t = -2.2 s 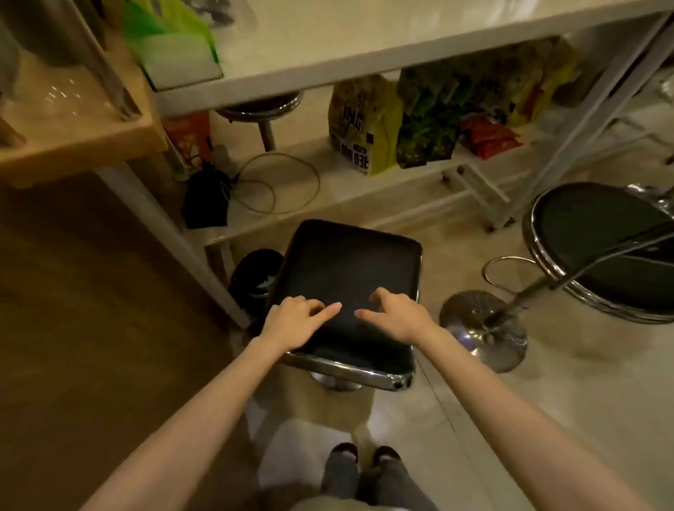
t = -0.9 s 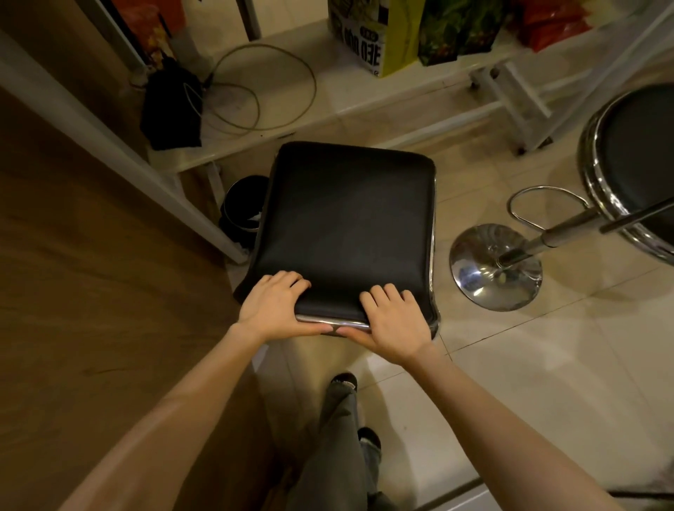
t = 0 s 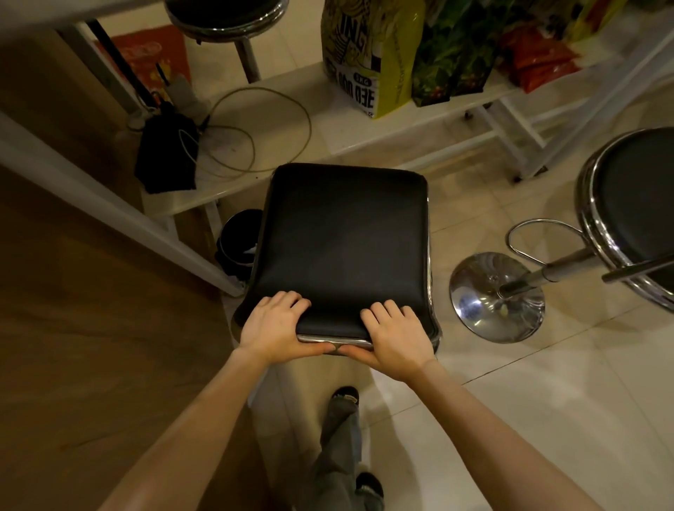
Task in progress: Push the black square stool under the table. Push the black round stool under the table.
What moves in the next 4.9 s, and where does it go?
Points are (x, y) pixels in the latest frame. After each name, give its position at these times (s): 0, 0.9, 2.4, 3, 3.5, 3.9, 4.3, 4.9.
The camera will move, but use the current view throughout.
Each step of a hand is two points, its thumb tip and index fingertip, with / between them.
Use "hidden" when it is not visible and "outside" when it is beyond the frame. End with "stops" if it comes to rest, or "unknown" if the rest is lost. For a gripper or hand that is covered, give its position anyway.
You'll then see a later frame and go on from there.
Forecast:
black square stool: (343, 251) (346, 236) (359, 218) stops
black round stool with chrome backrest: (635, 216) (635, 216) outside (655, 230) (655, 231) (661, 233) (666, 231) (659, 203)
left hand: (337, 339)/(310, 302) (389, 313)/(349, 303) outside outside outside outside outside outside
right hand: (341, 339)/(366, 318) (396, 307)/(407, 279) outside outside outside outside outside outside

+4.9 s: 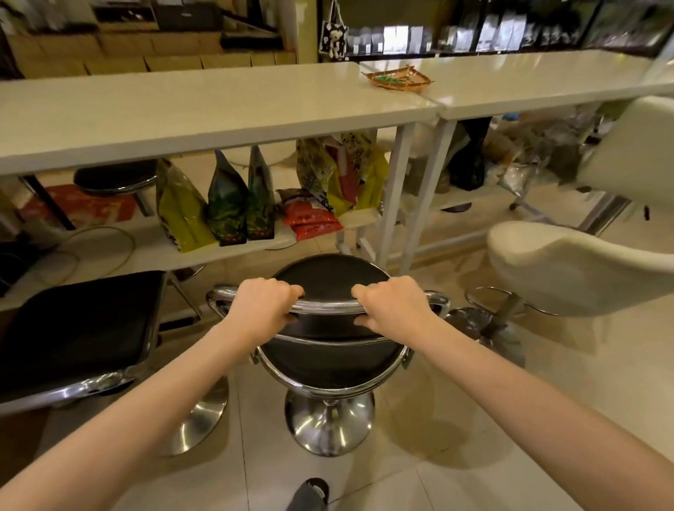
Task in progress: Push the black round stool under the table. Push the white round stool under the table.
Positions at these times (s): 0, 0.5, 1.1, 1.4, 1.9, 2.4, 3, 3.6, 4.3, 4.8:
black round stool with chrome backrest: (331, 327) (322, 295) (308, 271) (309, 262) (315, 259) (318, 261) (317, 262) (312, 264) (308, 256) (308, 256)
left hand: (299, 307)/(301, 291) (295, 263)/(296, 249) (275, 224)/(281, 209) (277, 214)/(283, 198) (282, 209)/(285, 197) (295, 210)/(295, 200) (314, 211)/(312, 199) (310, 212)/(308, 196) (446, 196)/(439, 148) (610, 238)/(612, 193)
right hand: (349, 312)/(359, 292) (338, 264)/(346, 249) (312, 227)/(319, 214) (312, 217)/(319, 204) (317, 211)/(323, 199) (331, 212)/(335, 199) (350, 207)/(347, 193) (345, 208)/(343, 194) (433, 208)/(447, 160) (618, 245)/(651, 199)

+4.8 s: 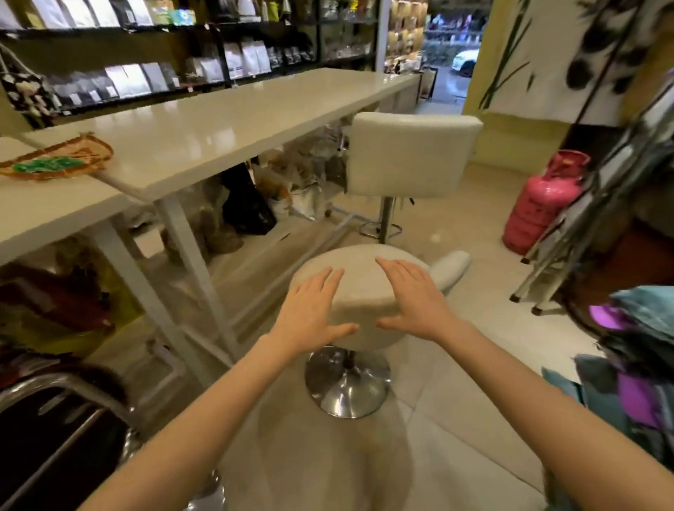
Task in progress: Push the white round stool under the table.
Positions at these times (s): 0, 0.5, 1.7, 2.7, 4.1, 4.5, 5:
white round low-back stool: (366, 293) (366, 293) (376, 284) (353, 276) (309, 252) (313, 249) (317, 247)
left hand: (359, 321)/(341, 261) (432, 308)/(413, 261) (439, 302)/(406, 292) (403, 287)/(378, 279) (336, 257)/(321, 246) (353, 249)/(334, 243) (371, 231)/(352, 233)
right hand: (372, 319)/(377, 253) (446, 308)/(442, 255) (448, 297)/(426, 273) (414, 288)/(407, 267) (351, 253)/(345, 236) (364, 240)/(353, 228) (379, 231)/(363, 220)

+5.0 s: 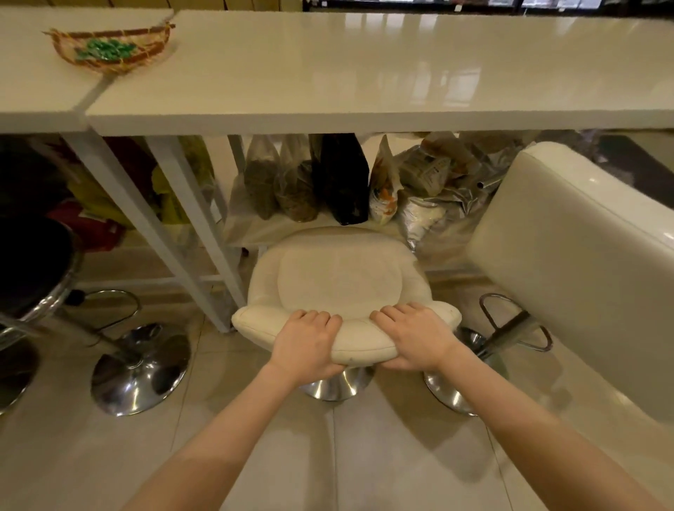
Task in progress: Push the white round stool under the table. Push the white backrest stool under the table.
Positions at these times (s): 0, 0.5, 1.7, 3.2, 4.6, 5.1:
white stool with tall rectangular backrest: (584, 269) (584, 269) (611, 287) (663, 301) outside outside
left hand: (347, 362)/(330, 334) (361, 365)/(339, 335) outside outside outside outside
right hand: (378, 366)/(379, 326) (385, 363)/(382, 319) outside outside outside outside

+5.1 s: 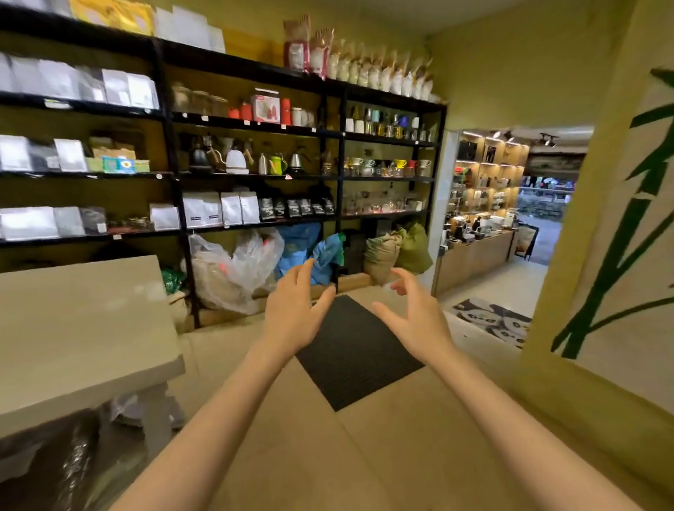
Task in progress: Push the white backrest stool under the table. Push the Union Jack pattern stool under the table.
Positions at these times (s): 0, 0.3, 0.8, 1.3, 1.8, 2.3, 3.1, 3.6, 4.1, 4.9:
Union Jack pattern stool: hidden hidden hidden (28, 313) (28, 313) (28, 313) (25, 311) (21, 318) (17, 319) (2, 335)
left hand: (332, 286)/(310, 255) (318, 243)/(301, 226) (277, 206)/(268, 203) (231, 206)/(219, 202) (172, 210)/(156, 209) (95, 231)/(78, 231) (63, 263)/(54, 282) (64, 274)/(57, 289) (59, 278)/(60, 282) (43, 280)/(44, 298)
right hand: (372, 299)/(391, 265) (348, 242)/(358, 225) (289, 215)/(294, 205) (238, 208)/(238, 201) (175, 214)/(170, 207) (102, 236)/(87, 229) (69, 273)/(37, 275) (63, 279)/(46, 282) (60, 278)/(41, 283) (48, 287)/(26, 293)

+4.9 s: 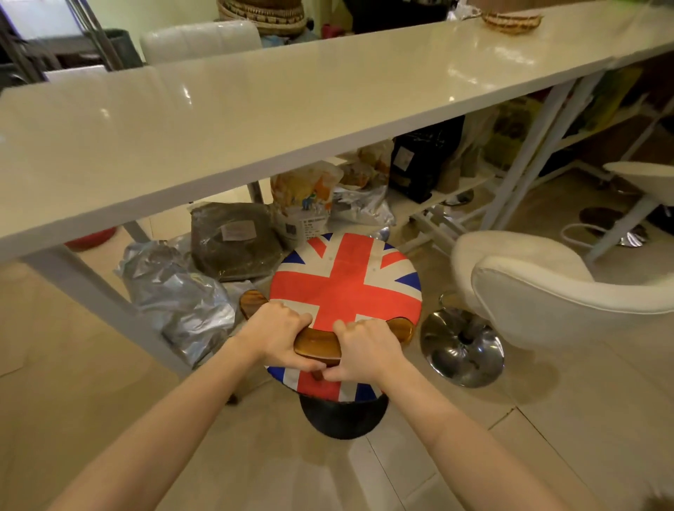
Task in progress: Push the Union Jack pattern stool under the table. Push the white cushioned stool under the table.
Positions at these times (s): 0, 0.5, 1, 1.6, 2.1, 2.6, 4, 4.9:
Union Jack pattern stool: (343, 311) (334, 299) (348, 309) (330, 289) (327, 279) (328, 279) (318, 278) (318, 278)
white cushioned stool with curved backrest: (548, 290) (548, 290) (548, 290) (548, 290) (548, 290) (548, 290) (548, 290) (565, 276)
left hand: (327, 364)/(300, 335) (309, 333)/(280, 315) (321, 359)/(298, 328) (304, 324)/(283, 302) (317, 308)/(290, 291) (368, 300)/(333, 290) (445, 279)/(419, 227) outside/(608, 279)
right hand: (315, 363)/(336, 331) (295, 337)/(317, 305) (309, 356)/(336, 328) (294, 324)/(316, 298) (307, 309)/(323, 283) (364, 311)/(368, 281) (428, 285)/(429, 222) (662, 326)/(644, 269)

